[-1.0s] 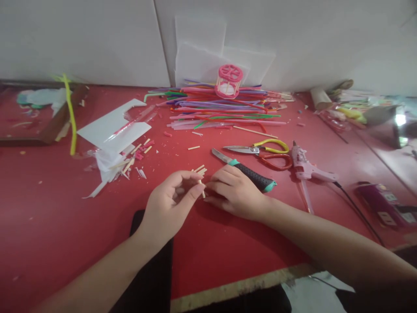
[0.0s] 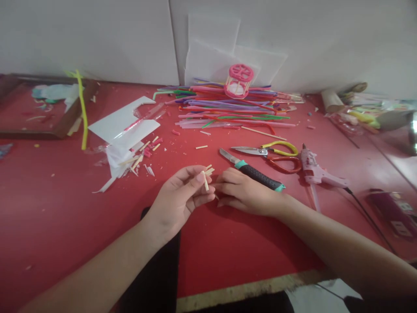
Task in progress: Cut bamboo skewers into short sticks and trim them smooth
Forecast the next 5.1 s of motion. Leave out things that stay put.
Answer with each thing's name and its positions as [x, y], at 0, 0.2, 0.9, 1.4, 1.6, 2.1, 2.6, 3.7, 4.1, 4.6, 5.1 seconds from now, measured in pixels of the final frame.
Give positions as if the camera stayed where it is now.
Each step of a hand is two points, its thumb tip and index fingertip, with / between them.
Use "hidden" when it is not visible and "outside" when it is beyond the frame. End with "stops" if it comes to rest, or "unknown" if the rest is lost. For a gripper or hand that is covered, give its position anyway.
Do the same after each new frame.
short bamboo stick: [205, 182] [211, 184] [218, 193] [218, 196] [219, 197] [223, 201] [223, 199] [220, 200] [220, 200] [222, 202] [225, 209]
short bamboo stick: [226, 178] [229, 174] [221, 193] [221, 196] [222, 197] [226, 201] [227, 199] [223, 200] [223, 200] [225, 202] [228, 209]
left hand: [208, 173]/[204, 174] [214, 180]/[209, 175] [221, 191]/[215, 179] [222, 195]/[214, 180] [223, 198]/[216, 181] [218, 188]/[218, 181] [218, 193]/[223, 178] [222, 198]/[216, 177] [224, 197]/[217, 178] [227, 203]/[218, 180] [226, 204]/[222, 179]
right hand: [218, 199]/[209, 190] [225, 190]/[221, 166] [221, 210]/[214, 182] [221, 208]/[216, 184] [222, 208]/[218, 188] [224, 211]/[222, 192] [223, 210]/[221, 189] [222, 215]/[219, 189] [222, 214]/[219, 190] [223, 212]/[221, 193] [226, 221]/[222, 199]

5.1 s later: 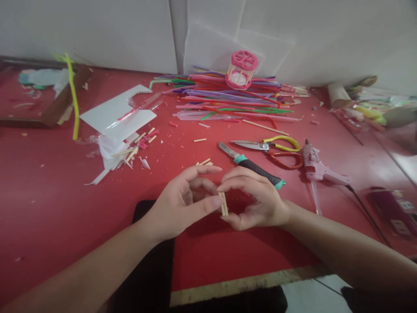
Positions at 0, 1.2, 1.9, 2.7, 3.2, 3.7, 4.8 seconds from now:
short bamboo stick: [222, 204] [220, 186] [218, 198] [214, 194] stops
short bamboo stick: [225, 204] [221, 189] [220, 198] [216, 194] stops
left hand: [223, 199]/[220, 173] [219, 197]/[220, 187] [210, 205]/[213, 202] [201, 196]/[207, 192] [202, 196]/[208, 193] [204, 197]/[207, 197] [203, 198]/[205, 199]
right hand: [223, 216]/[219, 194] [229, 186]/[227, 182] [226, 201]/[220, 191] [226, 201]/[223, 196] stops

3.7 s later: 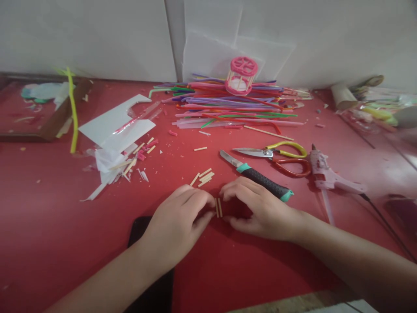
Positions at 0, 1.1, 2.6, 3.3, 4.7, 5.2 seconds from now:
utility knife with black and teal handle: [256, 177] [256, 177] [256, 177] [256, 177] [251, 188] [253, 190]
left hand: [206, 211]/[209, 211] [206, 212]/[208, 213] [215, 216]/[220, 214] [218, 219]/[219, 215] [216, 217]/[215, 224] [217, 218]/[215, 227]
right hand: [232, 214]/[226, 206] [232, 214]/[227, 207] [230, 212]/[225, 207] [231, 212]/[224, 209] [248, 193]/[226, 196] [245, 195]/[227, 198]

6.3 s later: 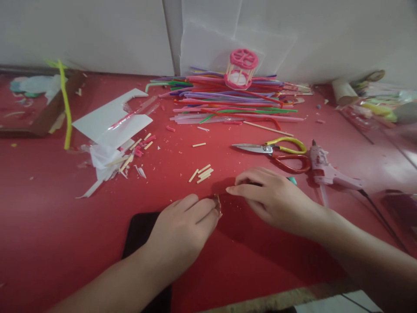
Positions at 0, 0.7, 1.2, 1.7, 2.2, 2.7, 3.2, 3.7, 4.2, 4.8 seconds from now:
utility knife with black and teal handle: [254, 185] [254, 186] [253, 185] [255, 186] [254, 186] [256, 185] [253, 188] [254, 191] [248, 199] [247, 199]
short bamboo stick: [216, 203] [216, 204] [216, 200] [217, 203] [217, 201] [216, 199] [213, 196] [211, 192] [212, 195] hidden
left hand: [215, 214]/[216, 216] [214, 215]/[216, 215] [217, 216]/[219, 212] [217, 217]/[218, 212] [219, 216]/[217, 214] [211, 207]/[204, 217] [214, 196]/[216, 191] [217, 199]/[215, 197] [216, 208]/[218, 201] [219, 205]/[219, 205]
right hand: [246, 192]/[228, 194] [248, 193]/[228, 195] [247, 193]/[226, 194] [250, 193]/[229, 195] [248, 194]/[228, 195] [247, 191]/[228, 190] [247, 196]/[229, 192] [247, 196]/[231, 187] [240, 206]/[218, 205] [242, 208]/[219, 205]

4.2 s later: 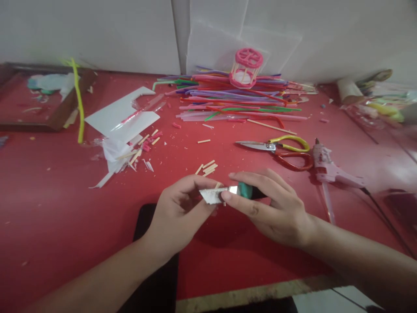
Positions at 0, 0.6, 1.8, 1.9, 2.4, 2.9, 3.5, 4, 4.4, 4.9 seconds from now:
utility knife with black and teal handle: [251, 191] [250, 190] [245, 166] [244, 161] [260, 199] [253, 182] [253, 188] stops
short bamboo stick: [217, 186] hidden hidden [213, 186] [228, 196] [221, 177] [221, 180] hidden hidden hidden
left hand: [221, 198]/[223, 191] [223, 196]/[223, 195] [220, 209]/[222, 205] [213, 193]/[215, 193] [230, 199]/[230, 202] [225, 180]/[222, 182] [226, 189]/[223, 189] [223, 190]/[224, 193] stops
right hand: [243, 198]/[223, 196] [245, 200]/[223, 195] [233, 169]/[236, 170] [235, 161]/[234, 158] [255, 197]/[244, 190] [246, 186]/[231, 164] [249, 197]/[228, 191] stops

